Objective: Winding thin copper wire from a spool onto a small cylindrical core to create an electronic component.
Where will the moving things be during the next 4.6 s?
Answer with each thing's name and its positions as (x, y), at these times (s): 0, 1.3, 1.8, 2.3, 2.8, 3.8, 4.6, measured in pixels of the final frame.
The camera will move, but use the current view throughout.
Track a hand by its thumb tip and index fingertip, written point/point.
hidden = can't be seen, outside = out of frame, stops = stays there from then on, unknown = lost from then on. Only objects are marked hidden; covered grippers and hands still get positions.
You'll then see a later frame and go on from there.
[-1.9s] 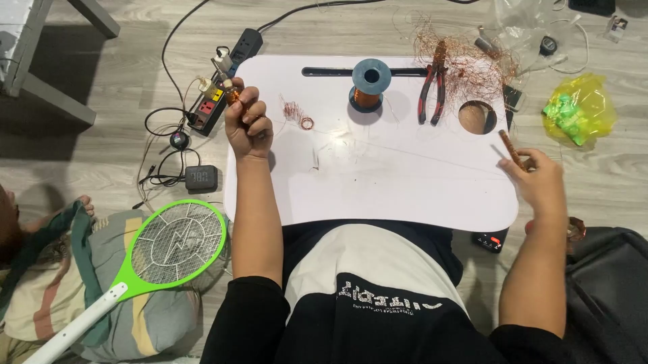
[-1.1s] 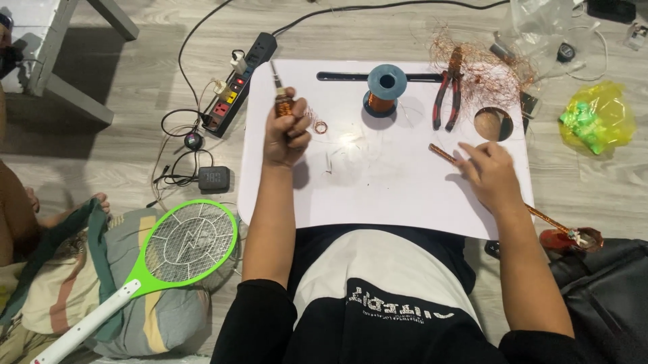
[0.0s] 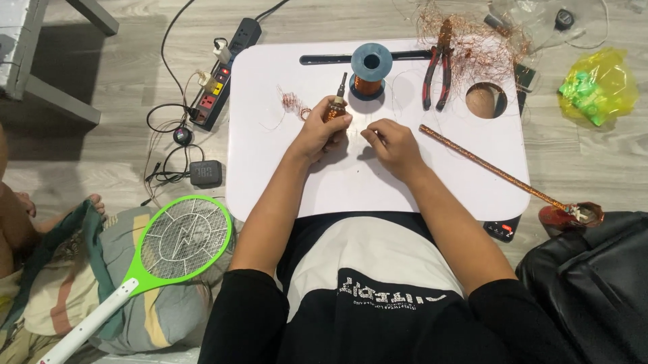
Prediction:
left hand: (351, 119)/(347, 106) (329, 90)/(346, 101) (341, 104)/(348, 101) (325, 93)/(345, 106) (319, 87)/(340, 99) (334, 94)/(342, 100) (328, 90)/(334, 99)
right hand: (363, 128)/(368, 136) (360, 126)/(367, 132) (359, 122)/(362, 127) (356, 121)/(369, 134) (364, 115)/(372, 126) stops

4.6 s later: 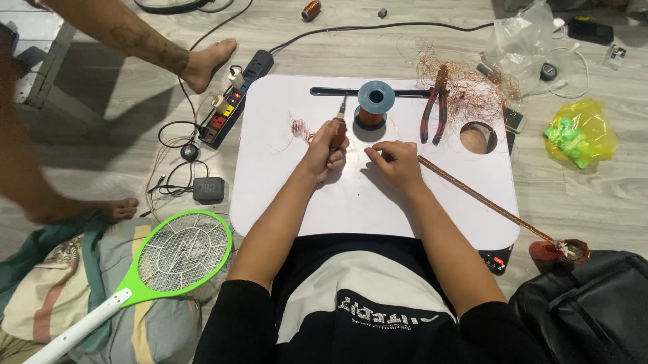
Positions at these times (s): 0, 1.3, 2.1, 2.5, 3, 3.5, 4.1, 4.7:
small copper-wound core with metal tip: (337, 132) (346, 138) (343, 136) (347, 138) stops
left hand: (336, 120)/(341, 128) (350, 129)/(350, 125) (347, 126)/(348, 127) (356, 137)/(357, 134) (360, 140)/(356, 133) (349, 127)/(359, 129) (359, 140)/(356, 135) (365, 150)/(363, 133)

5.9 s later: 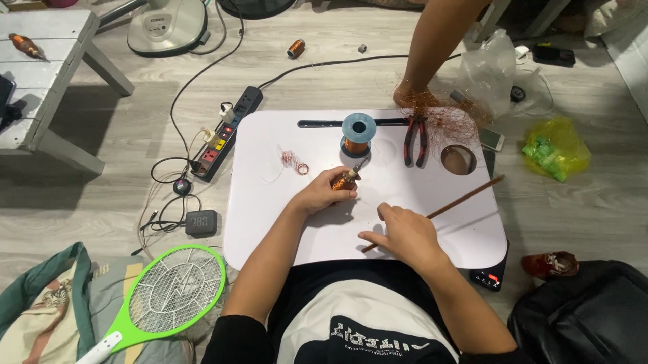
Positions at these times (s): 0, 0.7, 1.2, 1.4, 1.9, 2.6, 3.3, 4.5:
small copper-wound core with metal tip: (345, 180) (346, 181) (343, 179) (343, 179) (343, 178) (345, 181) (345, 182) (335, 170)
long rod wrapped in copper wire: (435, 213) (438, 222) (429, 214) (429, 224) (441, 216) (445, 229) (497, 233) (529, 193)
left hand: (359, 198)/(360, 178) (360, 201)/(362, 180) (353, 192)/(358, 180) (354, 193)/(358, 180) (354, 193)/(359, 180) (356, 196)/(361, 183) (356, 198)/(361, 182) (348, 182)/(350, 164)
right hand: (361, 236)/(384, 221) (389, 251)/(406, 241) (426, 241)/(414, 223) (428, 242)/(424, 232) (439, 230)/(448, 215) (444, 232)/(451, 219) (479, 246)/(480, 259) (507, 196)/(499, 189)

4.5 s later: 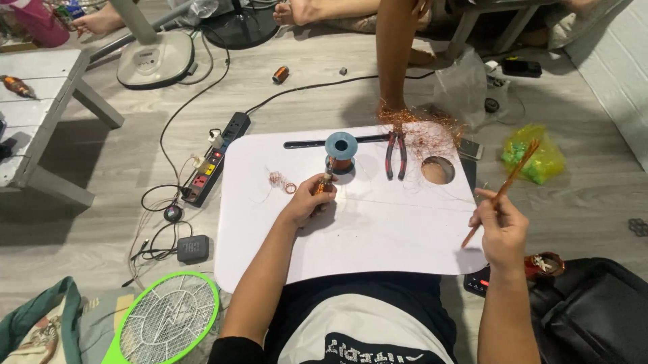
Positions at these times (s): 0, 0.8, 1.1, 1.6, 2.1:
long rod wrapped in copper wire: (500, 195) (493, 207) (542, 213) (553, 221) (538, 202)
right hand: (484, 200)/(477, 194) (490, 218)/(501, 219) (527, 220)/(527, 229) (528, 223)/(533, 236) (519, 201)/(529, 209)

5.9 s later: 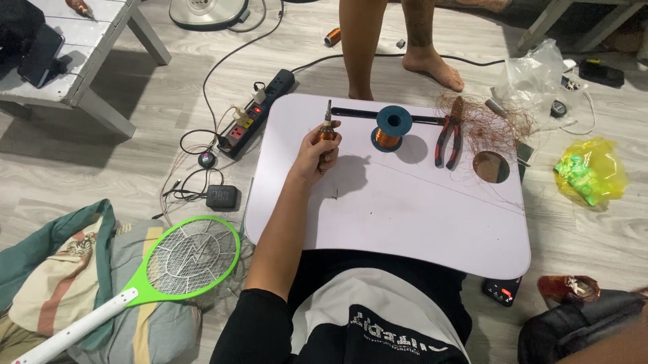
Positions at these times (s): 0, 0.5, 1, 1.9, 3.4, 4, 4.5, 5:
small copper-wound core with metal tip: (326, 134) (318, 132) (290, 124) (311, 139) (355, 154) stops
long rod wrapped in copper wire: hidden hidden (635, 224) (623, 276) (481, 237) stops
left hand: (338, 144)/(339, 124) (332, 140)/(332, 119) (299, 126)/(295, 111) (325, 149)/(328, 133) (372, 167)/(371, 151) (359, 149)/(369, 146) (345, 134)/(367, 147) (363, 149)/(369, 149)

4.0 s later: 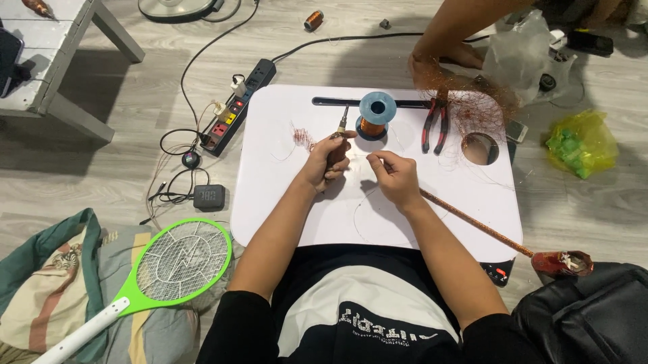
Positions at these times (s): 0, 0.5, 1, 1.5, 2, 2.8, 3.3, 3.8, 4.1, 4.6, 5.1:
small copper-wound core with metal tip: (336, 147) (339, 146) (337, 144) (345, 146) (351, 146) (345, 142) (344, 142) (341, 141) (347, 144) (342, 141) (348, 146)
left hand: (342, 138)/(354, 134) (327, 123)/(352, 136) (348, 138)/(353, 137) (349, 136)/(353, 142) (352, 139)/(354, 141) (358, 145)/(354, 141) (338, 130)/(350, 134) (349, 135)/(347, 138) (347, 135)/(352, 137) (355, 143)/(349, 140) (353, 139)/(353, 138)

